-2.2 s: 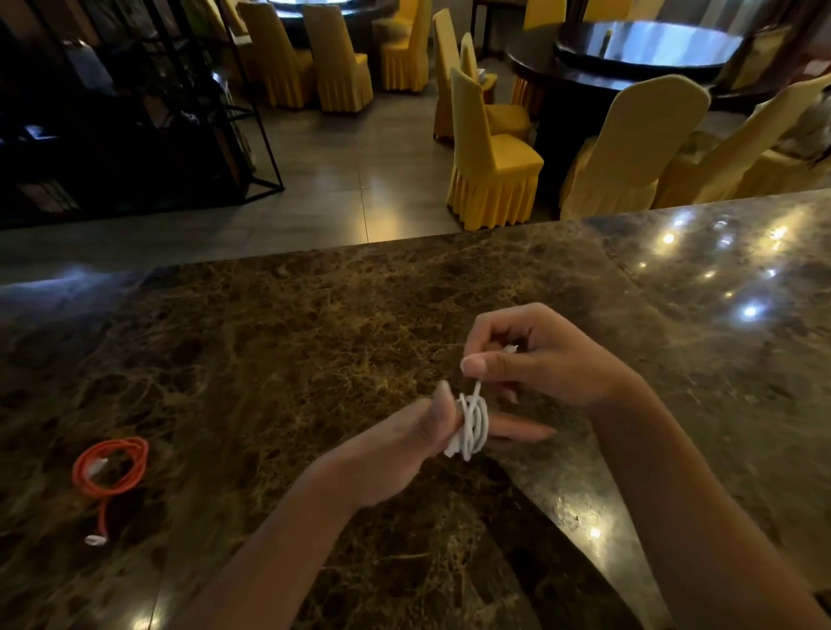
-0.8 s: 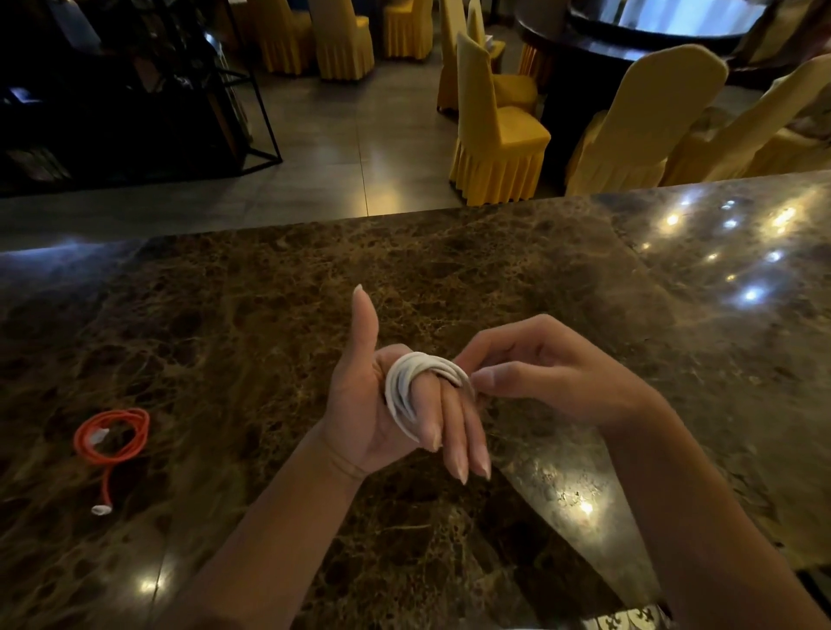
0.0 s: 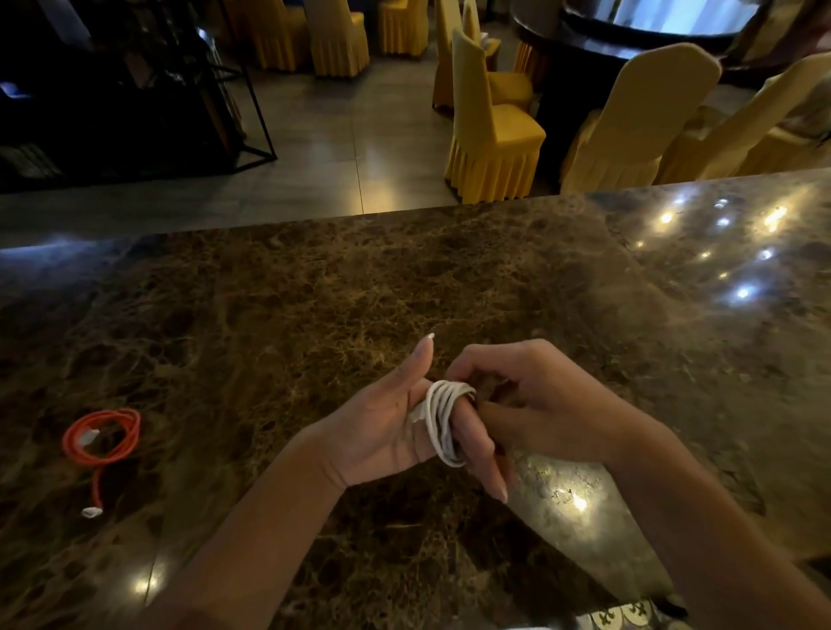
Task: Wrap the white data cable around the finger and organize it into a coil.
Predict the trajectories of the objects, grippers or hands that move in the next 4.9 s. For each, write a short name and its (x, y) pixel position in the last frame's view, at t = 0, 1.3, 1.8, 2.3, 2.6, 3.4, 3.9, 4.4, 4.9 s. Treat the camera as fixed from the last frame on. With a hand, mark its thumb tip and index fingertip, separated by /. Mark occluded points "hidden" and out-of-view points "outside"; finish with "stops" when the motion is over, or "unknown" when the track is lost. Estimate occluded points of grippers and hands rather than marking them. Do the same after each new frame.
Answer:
white data cable: (444, 413) (447, 428) (459, 431) (450, 427) (456, 421) (461, 432) (474, 423) (483, 432) (450, 387)
left hand: (448, 342)/(497, 450) (459, 344)/(525, 462) (471, 359)/(539, 464) (449, 355)/(517, 462) (450, 344)/(525, 451) (473, 378)/(521, 461) (488, 447)/(523, 466) (495, 459)/(525, 489) (452, 385)/(488, 424)
right hand: (463, 403)/(445, 395) (474, 415)/(476, 423) (475, 423)/(474, 413) (469, 415)/(460, 411) (472, 409)/(473, 407) (485, 419)/(471, 420) (490, 418)/(487, 413) (505, 438)/(487, 449) (480, 405)/(474, 379)

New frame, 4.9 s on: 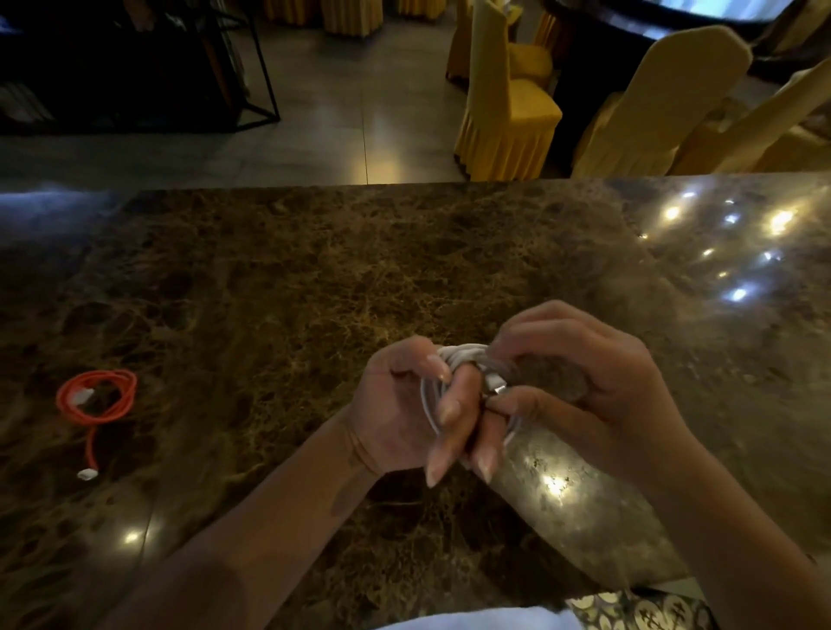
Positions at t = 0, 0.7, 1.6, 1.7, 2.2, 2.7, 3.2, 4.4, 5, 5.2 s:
white data cable: (467, 370) (464, 365) (460, 358) (465, 356) (473, 320) (479, 339) (467, 341) (211, 447) (156, 431) (157, 432)
left hand: (469, 369)/(506, 411) (472, 319)/(500, 399) (465, 314)/(471, 386) (468, 317)/(476, 383) (459, 279)/(482, 354) (474, 269)/(469, 318) (446, 326)/(450, 318) (174, 443)/(145, 422) (133, 432)/(89, 447) (131, 435)/(84, 443)
right hand: (498, 391)/(493, 364) (513, 332)/(508, 340) (501, 342)/(474, 378) (504, 343)/(479, 378) (499, 312)/(475, 350) (503, 284)/(483, 319) (496, 321)/(470, 315) (224, 422)/(225, 409) (156, 403)/(153, 393) (154, 408)/(153, 391)

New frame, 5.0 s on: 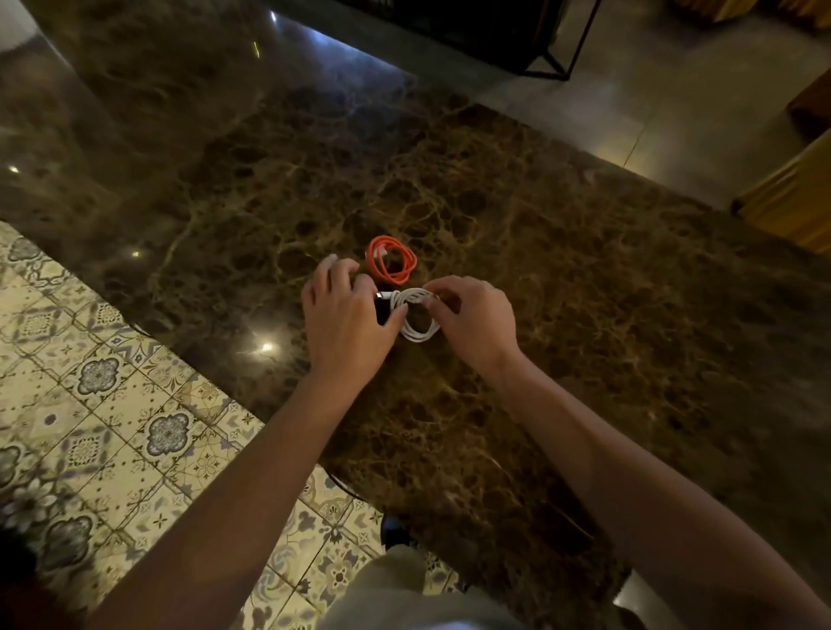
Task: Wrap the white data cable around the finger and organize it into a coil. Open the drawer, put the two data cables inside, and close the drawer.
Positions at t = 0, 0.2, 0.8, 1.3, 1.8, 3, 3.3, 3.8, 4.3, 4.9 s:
left hand: (402, 305)/(368, 295) (398, 305)/(364, 288) (385, 300)/(357, 262) (477, 336)/(468, 343) (678, 607)/(703, 522) outside/(642, 555) outside/(642, 556) outside/(642, 559) (614, 622)/(611, 567) (405, 402)/(427, 368)
right hand: (428, 294)/(427, 284) (424, 296)/(425, 282) (423, 282)/(435, 257) (563, 368)/(563, 345) outside outside outside outside outside outside/(576, 606)

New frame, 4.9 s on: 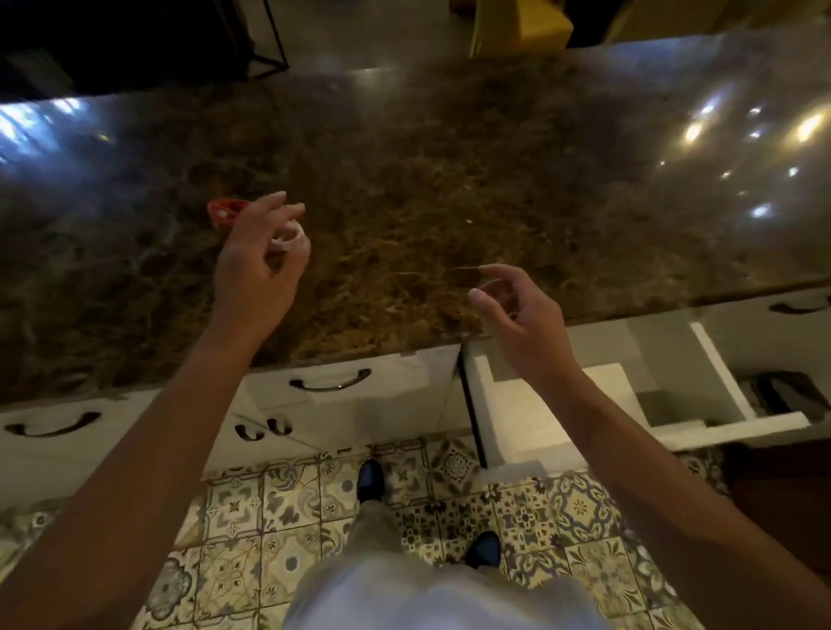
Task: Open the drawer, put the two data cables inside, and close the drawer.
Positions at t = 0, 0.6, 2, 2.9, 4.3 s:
white data cable: (287, 236) (287, 236) (288, 243) (452, 261) (629, 361)
red data cable: (227, 213) (227, 213) (227, 219) (363, 232) (571, 380)
left hand: (302, 236)/(300, 208) (207, 191)/(196, 166) (215, 212)/(218, 194) (349, 225)/(349, 196) (560, 372)/(560, 357)
right hand: (476, 292)/(479, 271) (299, 204)/(323, 190) (283, 231)/(292, 230) (467, 272)/(462, 270) (649, 366)/(644, 365)

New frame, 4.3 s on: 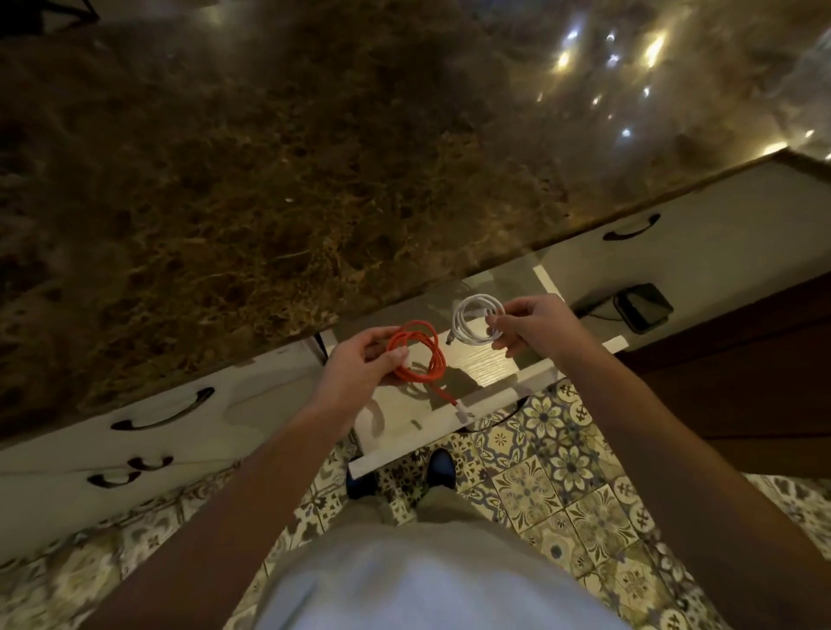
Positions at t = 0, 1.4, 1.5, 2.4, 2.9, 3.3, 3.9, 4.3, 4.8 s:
white data cable: (476, 320) (474, 350) stops
white drawer with black handle: (465, 374) (465, 374) (465, 374) (465, 374) (465, 374) (465, 374) (465, 374) (451, 370) (452, 359)
left hand: (403, 350)/(403, 333) (410, 358)/(407, 346) (409, 357)/(405, 346) (433, 357)/(419, 317) (429, 290)/(418, 257) (407, 247)/(403, 219) (430, 247)/(430, 212) stops
right hand: (492, 322)/(489, 321) (494, 338)/(493, 345) (491, 339)/(492, 346) (486, 313)/(497, 317) (503, 263)/(492, 271) (536, 276)/(519, 280) (533, 428)/(528, 426) (490, 432)/(478, 428) (488, 410)/(471, 409)

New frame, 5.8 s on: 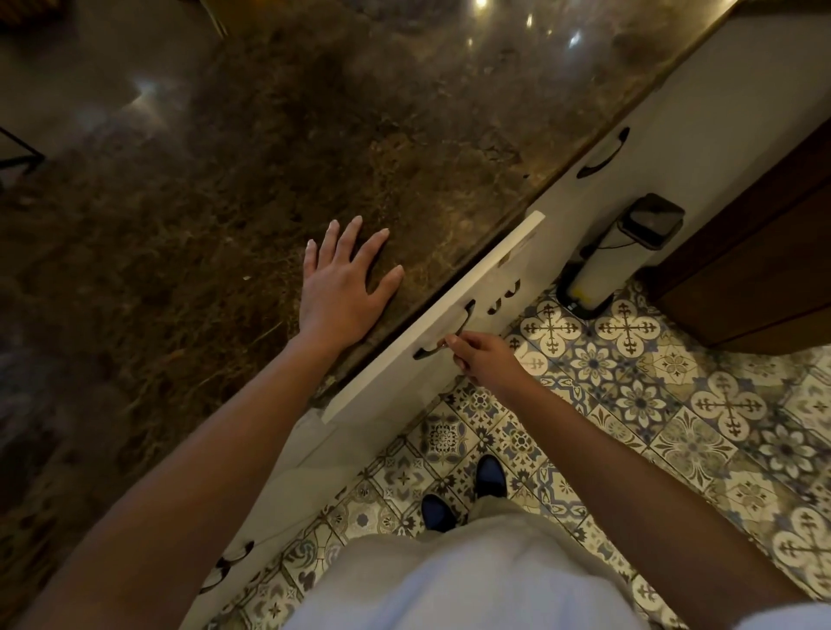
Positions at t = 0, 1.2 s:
right hand: (449, 335)/(452, 357) (434, 322)/(430, 340)

